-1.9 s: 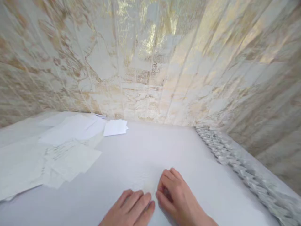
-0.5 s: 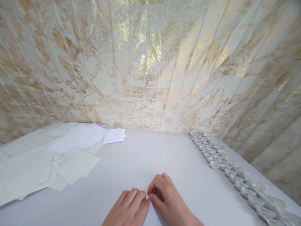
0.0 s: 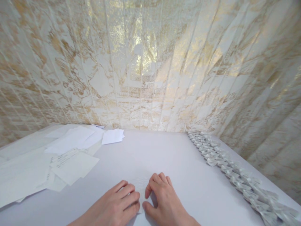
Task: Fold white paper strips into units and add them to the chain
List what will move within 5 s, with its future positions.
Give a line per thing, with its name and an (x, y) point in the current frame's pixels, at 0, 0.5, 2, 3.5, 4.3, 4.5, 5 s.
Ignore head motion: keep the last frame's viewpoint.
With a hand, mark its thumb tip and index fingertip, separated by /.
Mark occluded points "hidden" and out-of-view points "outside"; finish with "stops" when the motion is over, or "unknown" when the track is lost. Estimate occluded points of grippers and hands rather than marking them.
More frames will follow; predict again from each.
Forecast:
small folded white paper: (142, 205) (143, 205) (143, 201) (141, 193) (137, 194) (138, 191) (137, 191)
left hand: (138, 208)/(139, 213) (135, 201)/(137, 206) outside/(142, 200) (137, 194)/(140, 201) (130, 195)/(137, 188) (131, 194)/(134, 195) (130, 192)/(133, 196)
right hand: (150, 202)/(147, 198) (150, 204)/(146, 208) (145, 211)/(142, 219) (148, 194)/(145, 196) (143, 193)/(143, 191) (144, 192)/(144, 193) (143, 189)/(144, 190)

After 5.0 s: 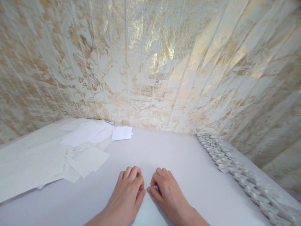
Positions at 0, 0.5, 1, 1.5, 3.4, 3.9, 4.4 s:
small folded white paper: (146, 190) (149, 190) (149, 186) (150, 190) (145, 183) (146, 191) (145, 188)
left hand: (139, 189)/(143, 194) (140, 190)/(153, 183) (147, 183)/(144, 186) (143, 195)/(145, 196) unknown
right hand: (152, 188)/(153, 189) (165, 193)/(154, 185) (152, 194)/(152, 190) (159, 191)/(155, 194) (143, 189)/(149, 179) (161, 187)/(148, 183) (154, 191)/(145, 187)

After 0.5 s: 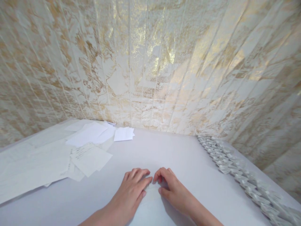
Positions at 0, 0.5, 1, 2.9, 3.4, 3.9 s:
small folded white paper: (151, 190) (151, 185) (152, 190) (147, 184) (148, 191) (147, 188)
left hand: (142, 190)/(154, 183) (149, 182)/(146, 185) (145, 194)/(147, 195) unknown
right hand: (167, 193)/(156, 184) (154, 193)/(154, 189) (160, 191)/(157, 194) (145, 189)/(151, 179) (163, 187)/(150, 183) (156, 191)/(147, 187)

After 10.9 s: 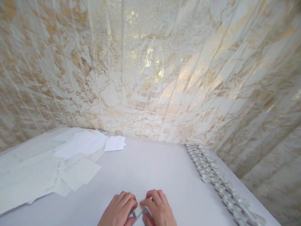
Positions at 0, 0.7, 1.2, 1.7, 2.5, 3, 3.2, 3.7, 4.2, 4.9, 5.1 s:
small folded white paper: (138, 211) (137, 208) (136, 210) (136, 209) (135, 208) (137, 207) (138, 203) (136, 211) (136, 207) stops
left hand: (131, 215)/(135, 212) (130, 205)/(131, 210) (128, 205)/(132, 205) unknown
right hand: (148, 213)/(141, 206) (146, 204)/(142, 206) (143, 205)/(142, 204) (143, 207)/(141, 207) (145, 207)/(141, 200) (145, 210)/(140, 201) (142, 205)/(141, 205) (145, 214)/(138, 209) (147, 211)/(141, 209) (146, 205)/(143, 206) (145, 207)/(140, 203)

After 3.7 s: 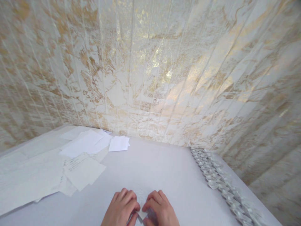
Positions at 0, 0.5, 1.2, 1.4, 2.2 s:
left hand: (130, 214)/(137, 214) (129, 213)/(133, 218) (132, 208)/(135, 211) (130, 208)/(135, 209) (138, 208)/(139, 213)
right hand: (149, 218)/(142, 212) (151, 214)/(146, 212) (150, 209)/(147, 210) (150, 211)/(145, 206) (148, 212)/(143, 210)

